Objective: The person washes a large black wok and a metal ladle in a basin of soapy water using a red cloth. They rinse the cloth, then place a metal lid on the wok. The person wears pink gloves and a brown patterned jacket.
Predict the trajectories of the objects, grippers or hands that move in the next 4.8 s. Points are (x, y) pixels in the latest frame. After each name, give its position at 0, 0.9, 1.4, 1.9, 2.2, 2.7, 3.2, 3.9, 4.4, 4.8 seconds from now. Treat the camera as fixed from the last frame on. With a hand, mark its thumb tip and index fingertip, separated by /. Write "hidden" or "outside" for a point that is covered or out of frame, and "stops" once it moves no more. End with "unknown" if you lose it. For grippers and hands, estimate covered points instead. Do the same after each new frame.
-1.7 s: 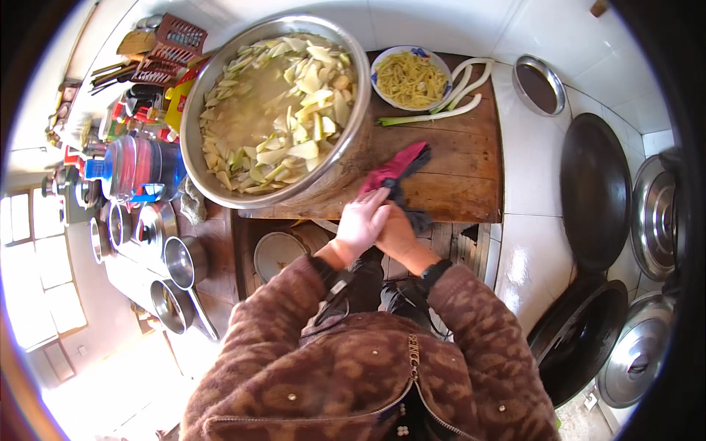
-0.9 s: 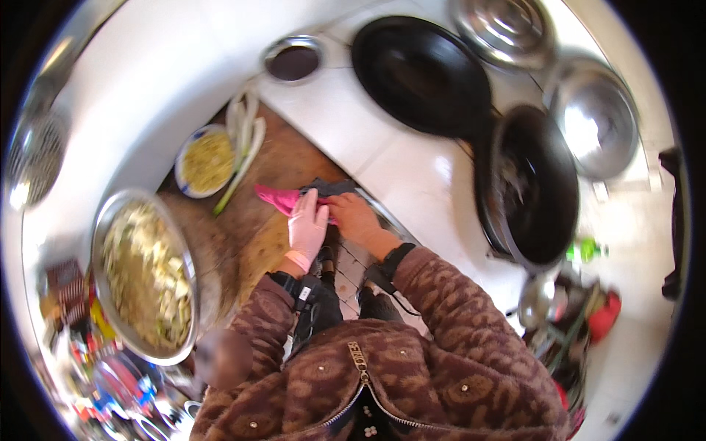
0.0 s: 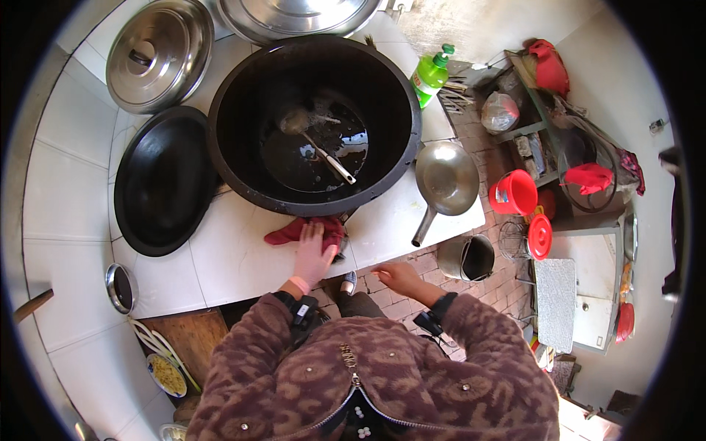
red and grey cloth: (309, 232) (304, 221) (346, 127) (308, 156) (316, 138) (313, 75) (366, 172) (274, 79) (295, 54) (216, 122)
left hand: (333, 248)/(318, 225) (271, 171)/(275, 162) (273, 174)/(267, 168) (264, 175)/(263, 173) (265, 176)/(264, 169) (265, 174)/(263, 168) (270, 167)/(266, 153) (256, 161)/(243, 140) (255, 162)/(244, 141) (214, 173)/(200, 156)
right hand: (378, 275)/(372, 270) (344, 223)/(330, 204) (365, 139)/(362, 136) (328, 176)/(312, 166) (332, 170)/(322, 165) (325, 74)/(322, 72) (395, 190)/(387, 190) (282, 74)/(280, 76) (297, 55)/(299, 53) (221, 136)/(223, 123)

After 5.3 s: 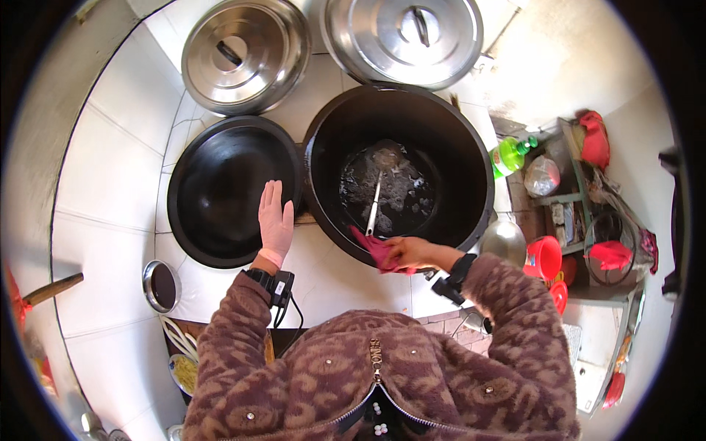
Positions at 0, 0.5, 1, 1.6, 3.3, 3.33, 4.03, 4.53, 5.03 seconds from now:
red and grey cloth: (382, 251) (425, 190) (422, 187) (422, 187) (381, 182) (387, 180) (399, 174) (399, 137) (381, 178)
metal ladle: (378, 187) (378, 187) (383, 177) (377, 164) (378, 162) (379, 162) (369, 160) (375, 163) (370, 174)
left hand: (290, 204)/(279, 183) (349, 205)/(348, 197) (350, 211)/(343, 189) (358, 212)/(355, 189) (359, 194)/(364, 196) (360, 196)/(364, 197) (352, 203)/(354, 196) (350, 207)/(354, 196) (329, 223)/(333, 198)
right hand: (395, 270)/(384, 267) (406, 209)/(404, 204) (363, 199)/(365, 205) (357, 179)/(353, 189) (382, 193)/(377, 183) (391, 190)/(387, 181) (391, 191)/(393, 189) (396, 162)/(393, 146) (379, 177)/(376, 168)

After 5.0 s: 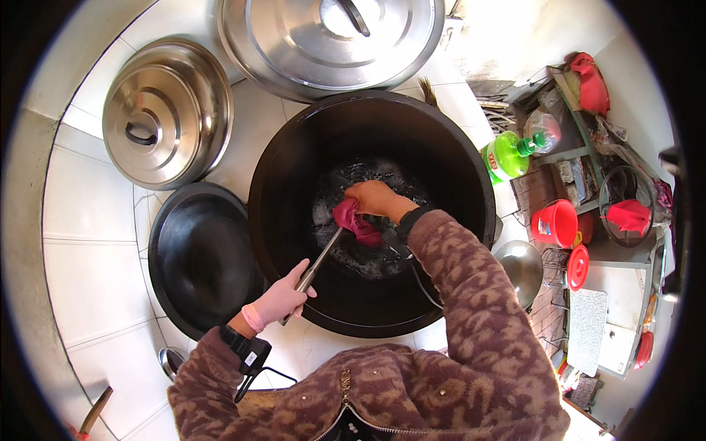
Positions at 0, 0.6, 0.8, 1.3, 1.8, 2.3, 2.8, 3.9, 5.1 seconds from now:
red and grey cloth: (354, 219) (351, 207) (335, 242) (396, 216) (361, 233) (358, 236) (393, 233) (347, 246) (375, 266)
metal ladle: (331, 244) (331, 217) (326, 211) (340, 257) (343, 265) (343, 263) (336, 240) (335, 247) (363, 221)
left hand: (303, 298)/(305, 260) (308, 279)/(307, 239) (305, 274)/(302, 235) (322, 284)/(325, 262) (331, 280)/(339, 272) (340, 279)/(341, 276) (301, 266)/(312, 237) (316, 259)/(302, 235) (314, 254)/(304, 233)
right hand: (355, 209)/(348, 199) (342, 212)/(342, 202) (345, 243)/(344, 233) (385, 236)/(381, 224) (365, 242)/(360, 238) (352, 246)/(349, 240) (377, 253)/(375, 245) (346, 262)/(342, 249) (376, 253)/(378, 243)

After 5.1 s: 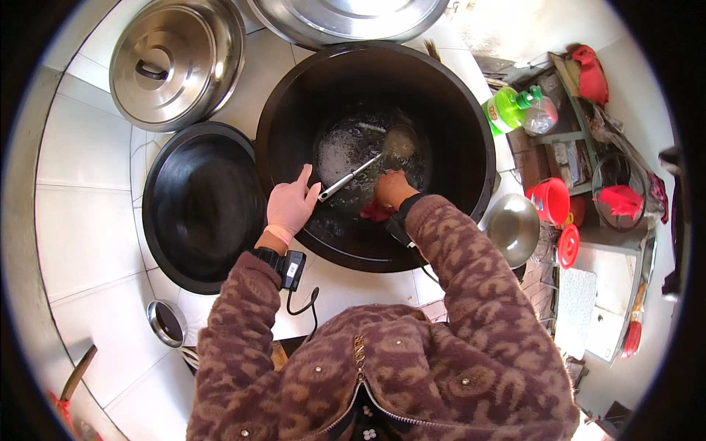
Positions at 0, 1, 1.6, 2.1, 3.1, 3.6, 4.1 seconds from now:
red and grey cloth: (376, 209) (381, 205) (381, 205) (387, 197) (338, 184) stops
metal ladle: (365, 166) (376, 175) (353, 178) (354, 163) stops
left hand: (318, 187)/(310, 167) (318, 190)/(308, 168) (332, 182)/(339, 183) (323, 176)/(337, 181) (325, 173)/(336, 179) (326, 174)/(335, 178) (320, 172)/(331, 173)
right hand: (377, 198)/(379, 190) (377, 182)/(374, 178) (360, 175)/(356, 173) (379, 198)/(381, 192) (349, 200)/(339, 182) (342, 208)/(326, 195) (333, 209)/(322, 187)

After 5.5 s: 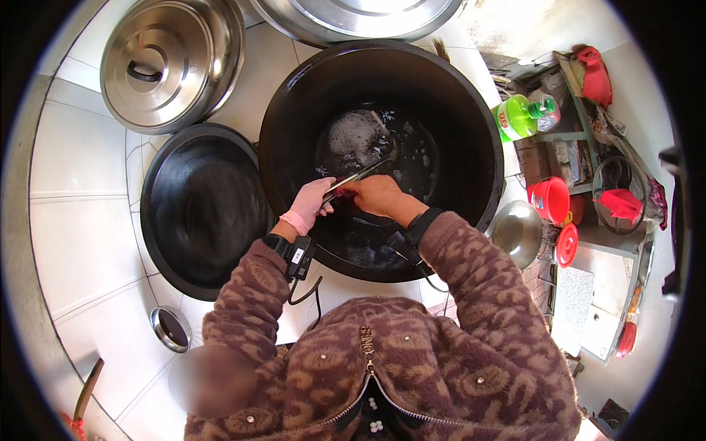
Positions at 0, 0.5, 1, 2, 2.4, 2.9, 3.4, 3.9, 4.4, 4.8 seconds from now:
red and grey cloth: (344, 193) (350, 197) (364, 182) (357, 183) (355, 178) (372, 179) (367, 164) (387, 190) (345, 192) (365, 178)
metal ladle: (359, 175) (361, 174) (358, 170) (358, 166) (352, 163) (334, 158) (321, 212) (323, 219) (326, 231) (330, 223)
left hand: (327, 179)/(337, 180) (325, 180)/(334, 179) (328, 181)/(338, 182) (337, 189)/(334, 198) (327, 197)/(327, 182) (296, 221)/(289, 194) (294, 272)/(283, 248) stops
right hand: (355, 199)/(339, 190) (362, 200)/(345, 188) (382, 176)/(371, 158) (373, 180)/(368, 156) (371, 167)/(367, 145) (390, 178)/(398, 168) (359, 190)/(364, 177) (402, 191)/(395, 177) (341, 210)/(332, 192) (350, 165)/(340, 166)

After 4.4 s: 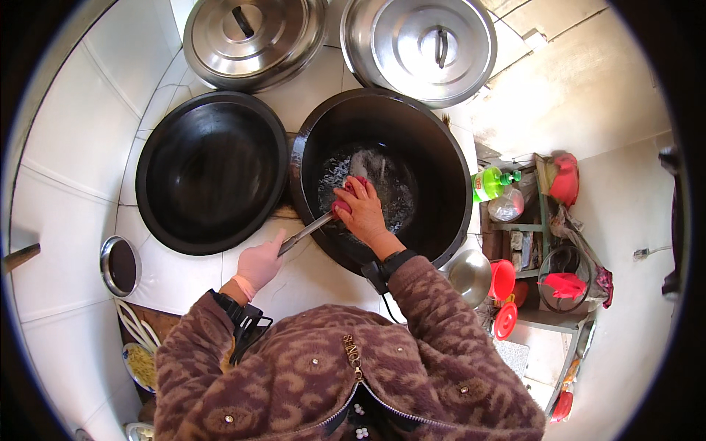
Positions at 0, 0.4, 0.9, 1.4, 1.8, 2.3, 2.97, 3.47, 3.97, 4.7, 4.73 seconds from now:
red and grey cloth: (349, 195) (363, 194) (365, 204) (369, 216) (373, 206) (361, 192) (367, 215) (359, 194) (336, 179) (343, 220) (346, 222)
metal ladle: (320, 223) (326, 218) (328, 214) (318, 201) (320, 203) (326, 201) (325, 196) (319, 193) (322, 202) (328, 207) (330, 208)
left hand: (279, 255)/(283, 232) (279, 254)/(280, 229) (285, 258)/(283, 229) (274, 241)/(277, 216) (275, 244)/(284, 223) (277, 235)/(291, 217) (292, 234)/(290, 222) (293, 230)/(287, 211) (285, 243)/(302, 227) (297, 240)/(311, 238) (299, 240)/(312, 238)
right hand: (339, 210)/(338, 192) (355, 180)/(345, 179) (374, 186)/(361, 187) (360, 206)/(370, 199) (356, 221)/(354, 208) (366, 193)/(364, 181) (355, 228)/(357, 221) (365, 191)/(366, 185) (336, 181)/(331, 158) (345, 211)/(347, 208) (348, 215)/(349, 210)

